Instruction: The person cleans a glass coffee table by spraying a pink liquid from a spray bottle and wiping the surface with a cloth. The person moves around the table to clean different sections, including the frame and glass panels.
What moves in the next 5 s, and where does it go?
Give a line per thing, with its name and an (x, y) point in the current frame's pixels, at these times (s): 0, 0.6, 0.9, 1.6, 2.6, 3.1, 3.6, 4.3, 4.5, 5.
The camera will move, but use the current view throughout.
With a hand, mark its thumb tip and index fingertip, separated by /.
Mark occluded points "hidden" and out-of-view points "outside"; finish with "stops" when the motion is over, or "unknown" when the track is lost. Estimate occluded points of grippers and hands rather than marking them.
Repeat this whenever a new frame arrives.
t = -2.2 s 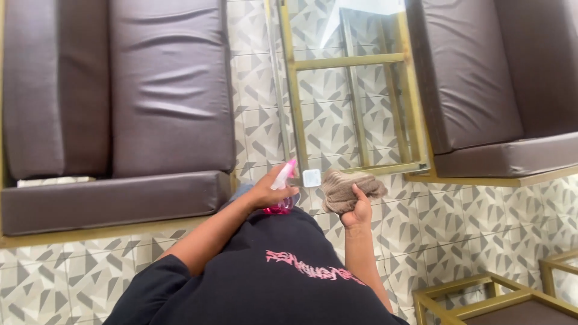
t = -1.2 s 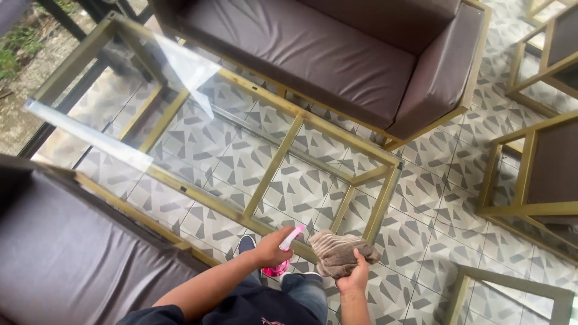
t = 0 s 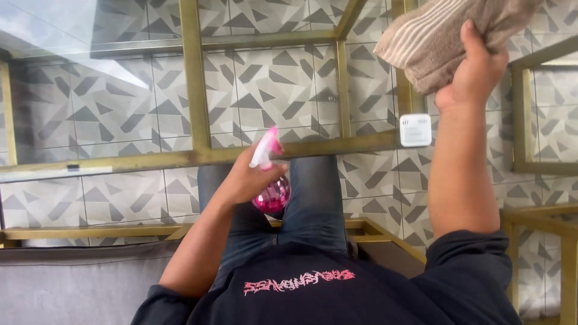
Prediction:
pink spray bottle: (269, 176) (307, 175) (310, 160) (230, 166) (204, 159) (199, 153) (200, 160) (201, 162) (203, 162) (205, 160)
beige striped cloth: (447, 38) (480, 83) (482, 82) (348, 75) (339, 88) (339, 128) stops
left hand: (284, 166)/(282, 155) (326, 169)/(325, 162) (324, 155)/(324, 143) (241, 160)/(233, 142) (214, 143)/(190, 121) (210, 138)/(191, 123) (208, 147)/(190, 130) (210, 150)/(192, 134) (212, 151)/(195, 135) (214, 148)/(199, 130)
right hand: (466, 26)/(479, 25) (496, 72)/(509, 63) (500, 64)/(512, 57) (315, 95)/(320, 69) (334, 117)/(314, 96) (326, 161)/(331, 131) (315, 137)/(315, 108) (331, 126)/(331, 98) (346, 121)/(340, 115) (352, 116)/(349, 115)

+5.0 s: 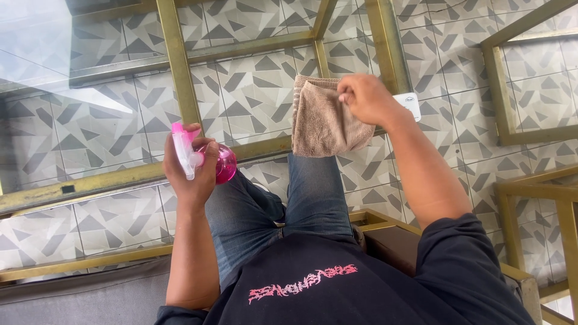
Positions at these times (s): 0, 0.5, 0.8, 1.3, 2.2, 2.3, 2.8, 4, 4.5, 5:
pink spray bottle: (204, 157) (204, 151) (203, 152) (204, 153) (207, 154) (206, 153) (207, 151) (210, 153) (213, 151) (214, 151)
beige striped cloth: (331, 116) (333, 113) (331, 116) (322, 119) (330, 119) (345, 116) (346, 104) (322, 127) (371, 42) (302, 73)
left hand: (211, 145)/(195, 127) (211, 138)/(194, 119) (211, 139)/(193, 122) (213, 138)/(195, 121) (216, 138)/(199, 120) (216, 138)/(195, 119) (218, 133)/(198, 123) (220, 140)/(203, 122) (221, 136)/(206, 125) (225, 136)/(206, 124)
right hand: (342, 100)/(339, 99) (289, 120)/(309, 107) (306, 132)/(306, 130) (318, 135)/(318, 136) (331, 120)/(318, 122) (350, 105)/(344, 102) (333, 128)/(345, 102) (323, 142)/(305, 131) (380, 58)/(360, 31) (311, 94)/(285, 69)

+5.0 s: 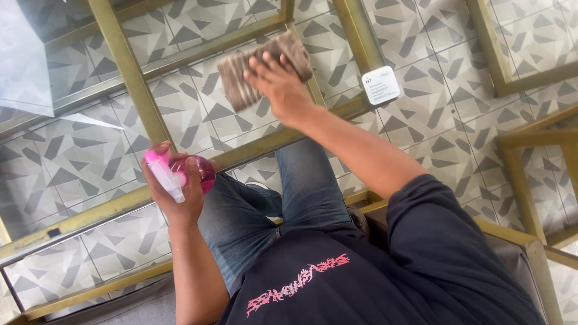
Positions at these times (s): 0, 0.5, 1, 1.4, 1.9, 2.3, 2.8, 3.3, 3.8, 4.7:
beige striped cloth: (265, 70) (321, 61) (359, 50) (335, 107) (306, 87) (263, 121) (347, 31) (249, 103) (310, 47) (264, 124)
right hand: (279, 90)/(246, 70) (341, 70)/(307, 58) (370, 62)/(346, 43) (340, 123)/(321, 110) (313, 101)/(292, 81) (279, 131)/(247, 123) (373, 36)/(369, 35) (258, 126)/(229, 108) (328, 70)/(296, 39) (271, 139)/(249, 134)

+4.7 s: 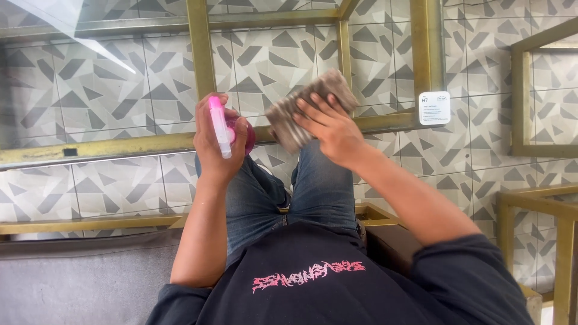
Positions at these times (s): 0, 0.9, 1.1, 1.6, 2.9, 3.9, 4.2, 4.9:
pink spray bottle: (230, 131) (232, 134) (232, 135) (237, 172) (125, 146) (126, 137) stops
beige striped cloth: (312, 110) (398, 40) (373, 85) (368, 130) (273, 56) (213, 49) (221, 83) (397, 21)
left hand: (240, 118)/(224, 98) (244, 118)/(229, 105) (242, 120)/(229, 98) (249, 161)/(241, 144) (129, 125)/(102, 116) (129, 116)/(107, 107) (133, 118)/(103, 104) (133, 119)/(113, 112)
right hand: (313, 126)/(294, 115) (393, 63)/(387, 30) (370, 102)/(356, 82) (374, 141)/(352, 140) (284, 63)/(258, 50) (228, 77)/(187, 55) (226, 100)/(207, 93) (387, 42)/(384, 11)

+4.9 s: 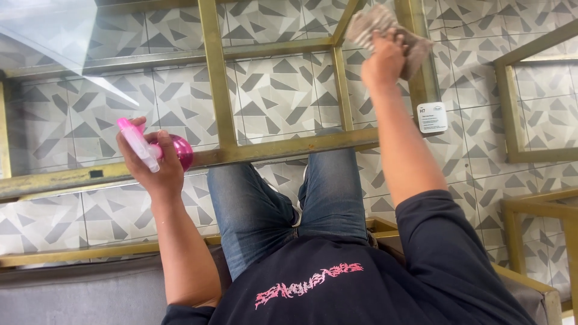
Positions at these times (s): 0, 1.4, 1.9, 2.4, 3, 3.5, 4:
beige striped cloth: (388, 41) (299, 94) (242, 137) (368, 72) (285, 146) (375, 120) (250, 134)
right hand: (381, 59)/(376, 32) (295, 104)/(281, 92) (256, 150)/(231, 146) (369, 87)/(358, 66) (293, 159)/(275, 153) (365, 131)/(361, 114) (265, 144)/(240, 143)

